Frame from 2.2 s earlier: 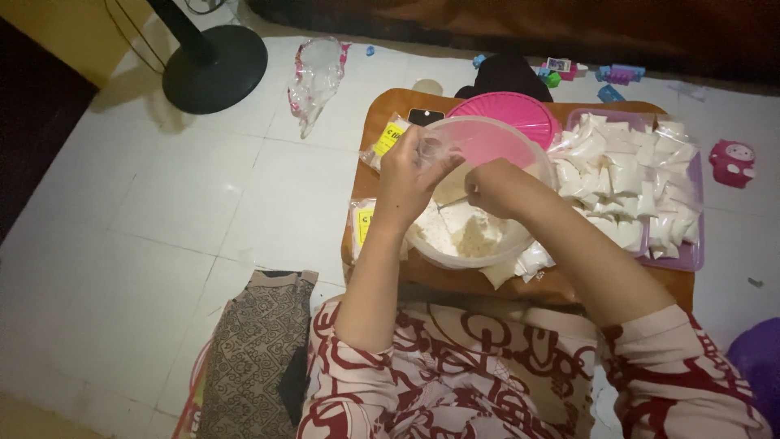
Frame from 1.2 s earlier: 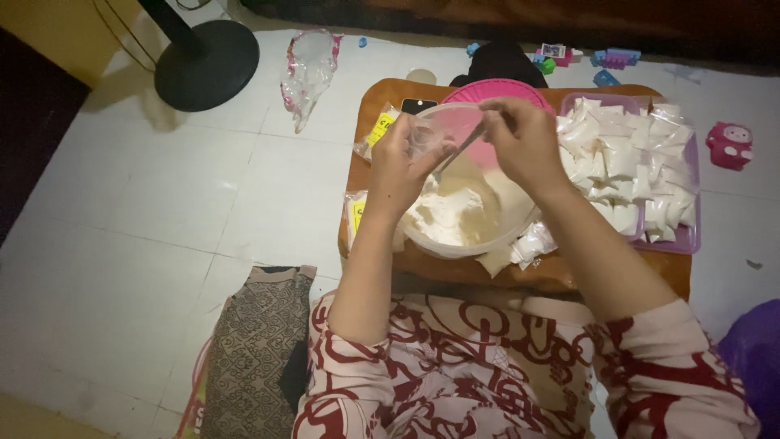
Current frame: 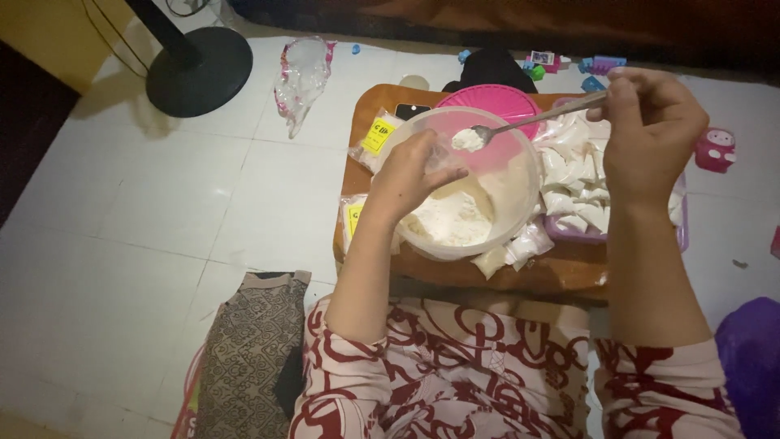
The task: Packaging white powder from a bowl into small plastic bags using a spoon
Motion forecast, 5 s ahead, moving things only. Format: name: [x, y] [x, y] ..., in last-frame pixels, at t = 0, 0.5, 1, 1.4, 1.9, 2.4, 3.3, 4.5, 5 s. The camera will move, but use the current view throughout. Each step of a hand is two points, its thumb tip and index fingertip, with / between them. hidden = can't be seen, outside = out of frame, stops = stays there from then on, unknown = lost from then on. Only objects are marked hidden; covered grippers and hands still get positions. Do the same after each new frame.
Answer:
long metal spoon: [536, 117] [477, 153] [464, 177] [463, 172] [500, 139] [482, 137] [455, 134] stops
small clear plastic bag: [439, 157] [434, 160] [439, 160] [439, 164] [421, 144] stops
left hand: [463, 173]/[441, 151] [459, 175]/[438, 151] [457, 177]/[443, 152] [458, 182]/[443, 152] [453, 145]/[430, 139] [448, 139]/[424, 138] [446, 148]/[426, 140] [452, 152]/[421, 145] [455, 157]/[421, 148]
right hand: [619, 84]/[617, 78] [514, 157]/[519, 145] [475, 187]/[471, 191] [494, 179]/[487, 184] [517, 117]/[518, 116] [446, 165]/[443, 158] [475, 110]/[473, 115] [480, 110]/[475, 114] [481, 112]/[476, 118]

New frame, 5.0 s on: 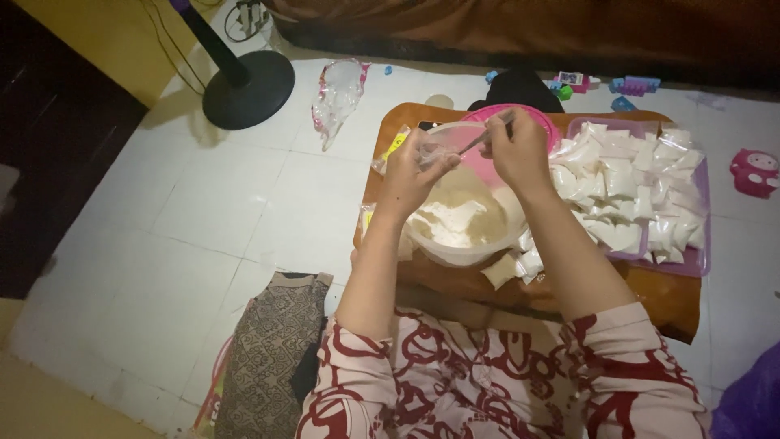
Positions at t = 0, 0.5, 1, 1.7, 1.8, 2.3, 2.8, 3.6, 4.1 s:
long metal spoon: [473, 143] [510, 112] [535, 109] [486, 139] [518, 120] [489, 137] [470, 149] [513, 133] [521, 129]
small clear plastic bag: [434, 149] [434, 151] [443, 161] [438, 155] [433, 155] [423, 147] [427, 148] [448, 164] [434, 157]
left hand: [466, 160]/[436, 152] [468, 163]/[439, 153] [462, 176]/[445, 155] [469, 163]/[448, 152] [464, 161]/[441, 153] [453, 145]/[428, 143] [456, 151]/[430, 145] [465, 178]/[453, 152] [461, 158]/[440, 152]
right hand: [495, 120]/[490, 126] [561, 94]/[553, 95] [587, 77]/[581, 79] [518, 141]/[511, 142] [554, 109]/[542, 114] [452, 168]/[448, 166] [493, 124]/[491, 126] [568, 113]/[563, 114] [573, 132]/[565, 148]

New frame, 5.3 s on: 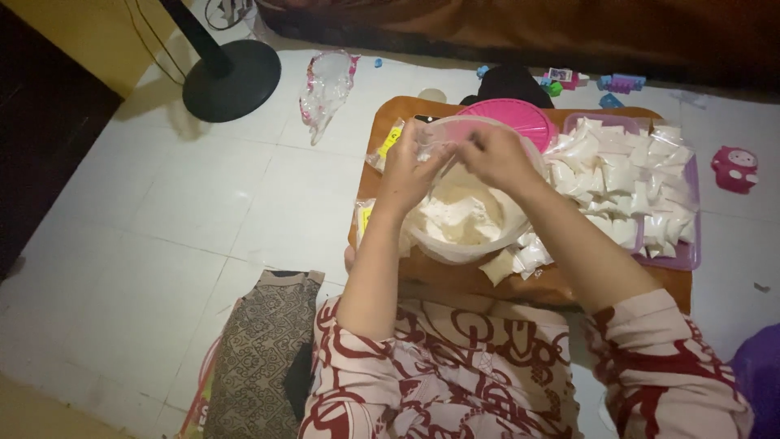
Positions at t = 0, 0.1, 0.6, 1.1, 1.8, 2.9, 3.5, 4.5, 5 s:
long metal spoon: [453, 155] [462, 151] [542, 142] [555, 124] [498, 154] [470, 148] [556, 111] [486, 142] [456, 168]
small clear plastic bag: [430, 144] [429, 145] [442, 150] [452, 163] [453, 155] [428, 140] [454, 154] [434, 140] [435, 143]
left hand: [462, 143]/[434, 140] [462, 144]/[435, 139] [466, 161]/[446, 137] [469, 178]/[455, 152] [471, 170]/[456, 152] [454, 131]/[434, 130] [475, 169]/[455, 150] [462, 137]/[441, 139] [467, 141]/[440, 140]
right hand: [461, 149]/[460, 154] [478, 133]/[479, 132] [599, 116]/[591, 121] [623, 97]/[615, 101] [533, 168]/[532, 169] [486, 127]/[489, 130] [627, 82]/[619, 85] [502, 126]/[505, 123] [472, 163]/[472, 155]

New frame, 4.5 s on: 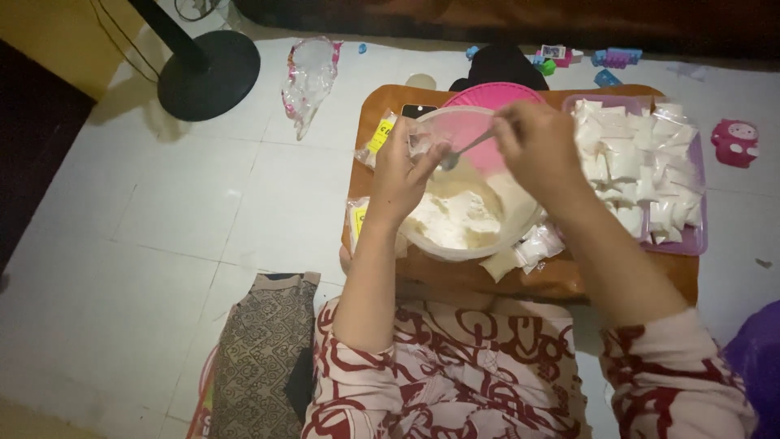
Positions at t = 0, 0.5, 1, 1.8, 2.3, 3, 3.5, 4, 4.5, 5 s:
long metal spoon: [477, 141] [447, 167] [529, 127] [555, 110] [526, 113] [497, 120] [453, 158] [449, 198] [511, 129] [546, 104]
small clear plastic bag: [422, 143] [423, 146] [433, 142] [451, 153] [454, 154] [445, 150] [430, 144] [423, 144] [427, 145] [451, 156]
left hand: [452, 140]/[429, 140] [457, 143]/[428, 141] [466, 149]/[431, 148] [471, 169]/[453, 136] [473, 172]/[456, 141] [474, 163]/[452, 145] [458, 147]/[432, 142] [451, 143]/[429, 141] [458, 146]/[430, 146] [469, 174]/[452, 141]
right hand: [493, 124]/[496, 120] [463, 161]/[462, 153] [582, 106]/[591, 95] [642, 58]/[626, 72] [589, 67]/[573, 79] [564, 126]/[542, 135] [460, 139]/[458, 144] [448, 183]/[442, 190] [554, 83]/[541, 94] [618, 58]/[608, 60]

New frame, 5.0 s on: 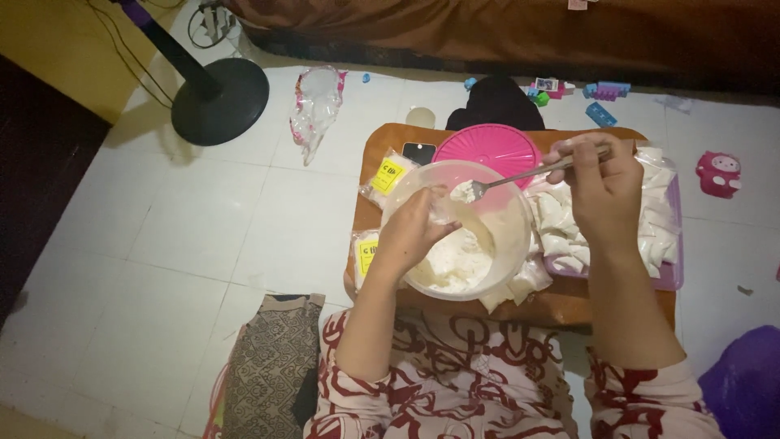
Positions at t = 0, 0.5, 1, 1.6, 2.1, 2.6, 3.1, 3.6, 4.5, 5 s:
long metal spoon: [522, 176] [472, 205] [460, 215] [458, 201] [461, 201] [475, 199] [447, 202] [432, 214] [529, 161] [524, 160]
small clear plastic bag: [441, 210] [438, 212] [435, 211] [424, 210] [426, 194] [424, 204] [411, 193] [406, 190] [422, 194] [429, 198]
left hand: [457, 226]/[442, 195] [456, 225]/[442, 200] [450, 220]/[440, 193] [439, 213]/[412, 166] [434, 200]/[438, 169] [447, 209]/[433, 188] [431, 199]/[422, 188] [426, 194]/[412, 182] [442, 200]/[425, 180] [451, 207]/[432, 181]
right hand: [580, 144]/[573, 143] [499, 188]/[494, 193] [490, 220]/[483, 222] [491, 195]/[483, 191] [495, 204]/[485, 207] [533, 199]/[519, 203] [456, 180]/[454, 177] [434, 192]/[438, 196] [576, 136]/[566, 135] [585, 125]/[571, 127]

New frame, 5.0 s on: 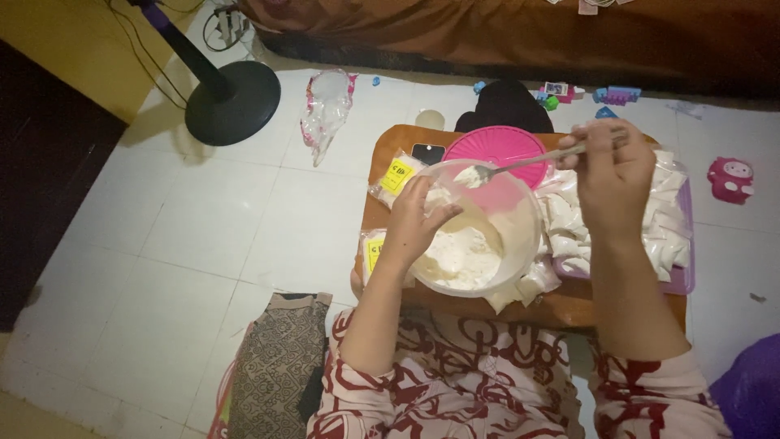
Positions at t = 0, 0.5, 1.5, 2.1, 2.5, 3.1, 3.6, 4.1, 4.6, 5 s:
long metal spoon: [534, 160] [470, 203] [433, 216] [455, 208] [524, 171] [497, 177] [469, 205] [460, 195] [465, 204] [532, 162]
small clear plastic bag: [438, 198] [439, 198] [411, 190] [414, 189] [431, 192] [442, 199] [439, 198] [433, 196] [437, 194] [441, 196]
left hand: [459, 206]/[441, 180] [464, 207]/[445, 190] [433, 187]/[420, 181] [436, 185]/[423, 181] [451, 195]/[439, 182] [467, 204]/[445, 191] [467, 201]/[445, 195] [462, 205]/[439, 188] [464, 207]/[438, 186] [457, 203]/[447, 186]
right hand: [595, 126]/[581, 128] [480, 200]/[476, 203] [439, 207]/[441, 203] [471, 183]/[469, 184] [577, 140]/[568, 139] [544, 149]/[531, 157] [495, 214]/[483, 216] [479, 169]/[475, 170] [482, 177]/[478, 170] [583, 129]/[583, 126]

